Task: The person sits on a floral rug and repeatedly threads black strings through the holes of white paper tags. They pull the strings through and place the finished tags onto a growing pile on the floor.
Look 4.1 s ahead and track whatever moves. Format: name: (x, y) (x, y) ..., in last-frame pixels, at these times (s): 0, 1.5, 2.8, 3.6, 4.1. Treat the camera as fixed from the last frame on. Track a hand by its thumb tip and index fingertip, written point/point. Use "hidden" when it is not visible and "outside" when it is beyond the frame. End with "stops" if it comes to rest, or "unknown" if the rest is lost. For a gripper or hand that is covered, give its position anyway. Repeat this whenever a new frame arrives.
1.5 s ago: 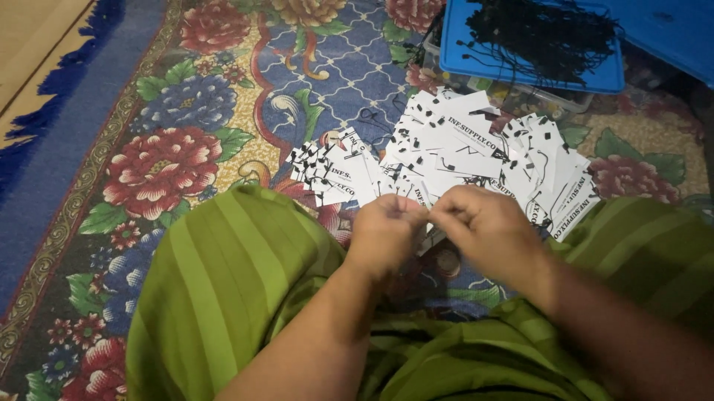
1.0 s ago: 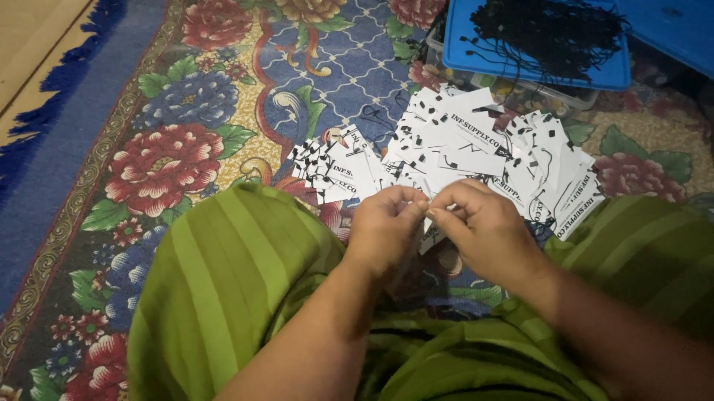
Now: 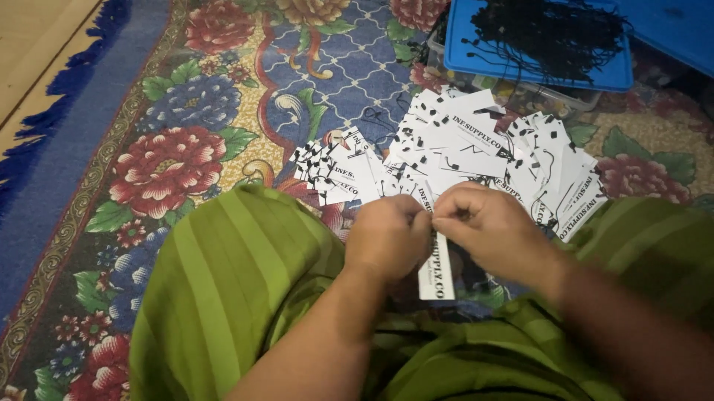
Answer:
white paper tag with black string: (436, 265) (363, 162) (370, 162) stops
white paper tag with black string: hidden hidden (417, 233) (403, 229) (406, 235)
left hand: (425, 214)/(426, 218) (360, 178)/(329, 174) (431, 208)/(436, 212) (405, 189)/(417, 200) (424, 189)/(429, 206)
right hand: (436, 225)/(438, 226) (476, 194)/(465, 186) (421, 203)/(415, 206) (424, 202)/(417, 202) (422, 206)/(414, 199)

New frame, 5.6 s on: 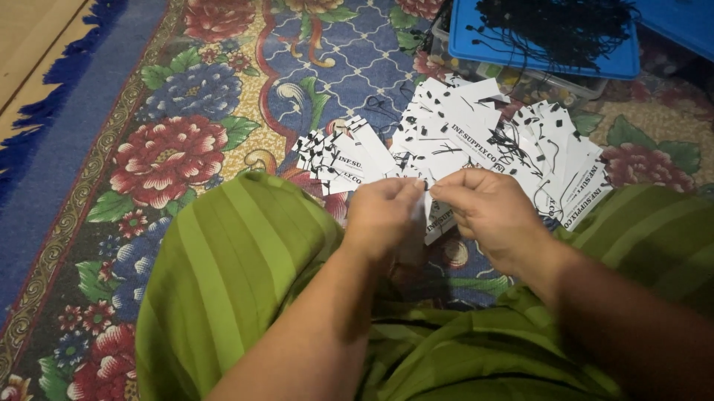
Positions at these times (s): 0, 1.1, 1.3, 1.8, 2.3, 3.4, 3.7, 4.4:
left hand: (421, 179)/(422, 191) (421, 186)/(428, 208) (426, 185)/(431, 192) (421, 186)/(417, 180) (421, 189)/(416, 188) (420, 181)/(421, 183) (422, 183)/(430, 188) (424, 194)/(429, 192)

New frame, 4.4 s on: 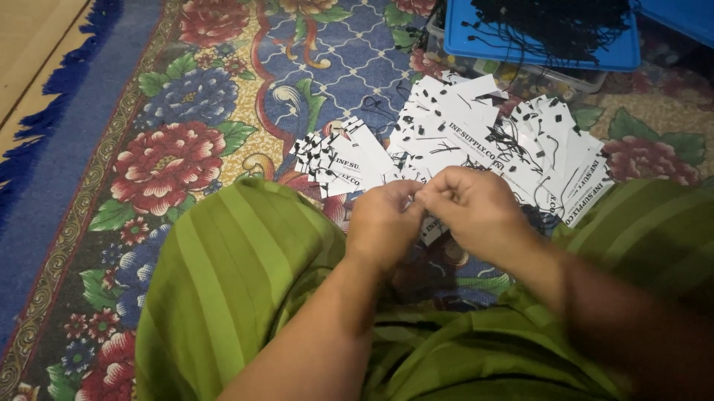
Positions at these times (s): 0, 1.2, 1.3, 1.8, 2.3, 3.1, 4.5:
white paper tag with black string: (415, 217) (430, 223) (409, 208) (353, 178) stops
white paper tag with black string: hidden hidden hidden (432, 203) (443, 223) (399, 205) (407, 217)
left hand: (423, 196)/(428, 193) (418, 198)/(417, 195) (390, 189)/(390, 188) (424, 211)/(407, 194) (426, 201)/(423, 203) (403, 186)/(402, 174) (424, 177)/(429, 186)
right hand: (424, 200)/(424, 209) (440, 180)/(431, 182) (443, 207)/(434, 197) (436, 222)/(436, 221) (434, 198)/(429, 200) (438, 186)/(429, 196) (420, 178)/(417, 175)

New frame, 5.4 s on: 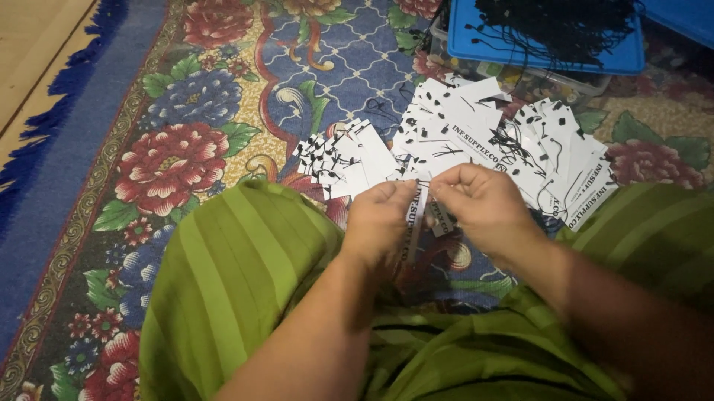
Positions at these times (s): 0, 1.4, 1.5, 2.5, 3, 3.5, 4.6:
white paper tag with black string: (413, 222) (425, 231) (412, 229) (411, 227) (412, 234) (423, 219) (427, 217)
left hand: (417, 183)/(428, 197) (414, 196)/(400, 186) (409, 194)/(394, 183) (415, 179)/(418, 189) (421, 187)/(431, 199) (434, 210)/(429, 214) (429, 215)/(427, 208)
right hand: (432, 190)/(424, 191) (431, 197)/(427, 194) (427, 199)/(424, 196) (430, 194)/(426, 196) (424, 203)/(418, 204) (433, 199)/(433, 208) (435, 198)/(432, 206)

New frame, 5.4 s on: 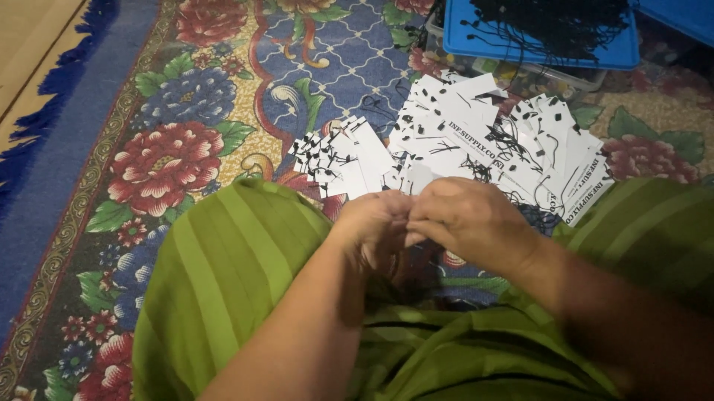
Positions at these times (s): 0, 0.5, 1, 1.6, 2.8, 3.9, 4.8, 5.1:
white paper tag with black string: (421, 184) (392, 168) (420, 174) (448, 161) (436, 223) (450, 220) (456, 231) (462, 228)
left hand: (421, 194)/(421, 200) (390, 191)/(389, 188) (414, 201)/(407, 191) (440, 206)/(440, 215) (438, 240)/(440, 248) (436, 218)/(436, 236) (437, 232)/(431, 245) (431, 228)/(431, 240)
right hand: (412, 223)/(411, 225) (425, 216)/(425, 216) (423, 212)/(437, 163) (434, 195)/(451, 191) (454, 230)/(432, 224) (463, 216)/(454, 227) (451, 210)/(447, 206) (456, 209)/(451, 203)

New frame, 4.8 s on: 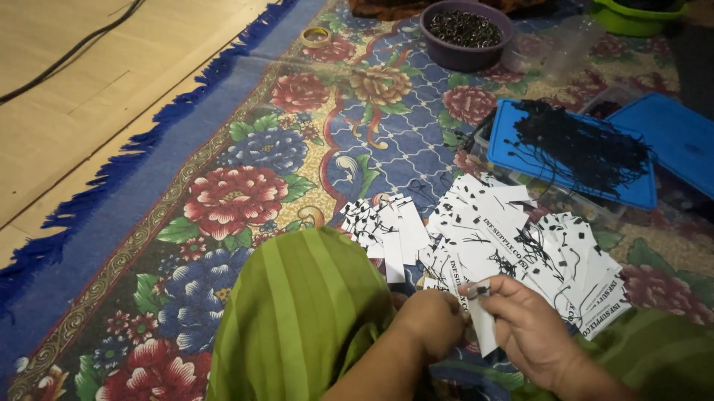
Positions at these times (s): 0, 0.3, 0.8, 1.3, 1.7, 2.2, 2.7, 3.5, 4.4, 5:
white paper tag with black string: (482, 320) (488, 318) (490, 317) (488, 331) (487, 334) (504, 322) (506, 310) (497, 328) (491, 327) (491, 331)
left hand: (463, 316)/(455, 327) (459, 311)/(457, 323) (476, 296)/(466, 296) (467, 298)/(461, 316) (461, 295)/(457, 317) (464, 298)/(464, 306) (463, 296)/(465, 308) (448, 306)/(455, 315) (453, 299)/(458, 310) (452, 305)/(457, 317)
right hand: (480, 300)/(478, 295) (485, 299)/(481, 293) (481, 299)/(489, 298) (477, 306)/(475, 291) (471, 303)/(473, 298) (487, 293)/(494, 294) (493, 286)/(487, 272) (486, 300)/(492, 303) (480, 299)/(472, 294) (478, 303)/(477, 304)

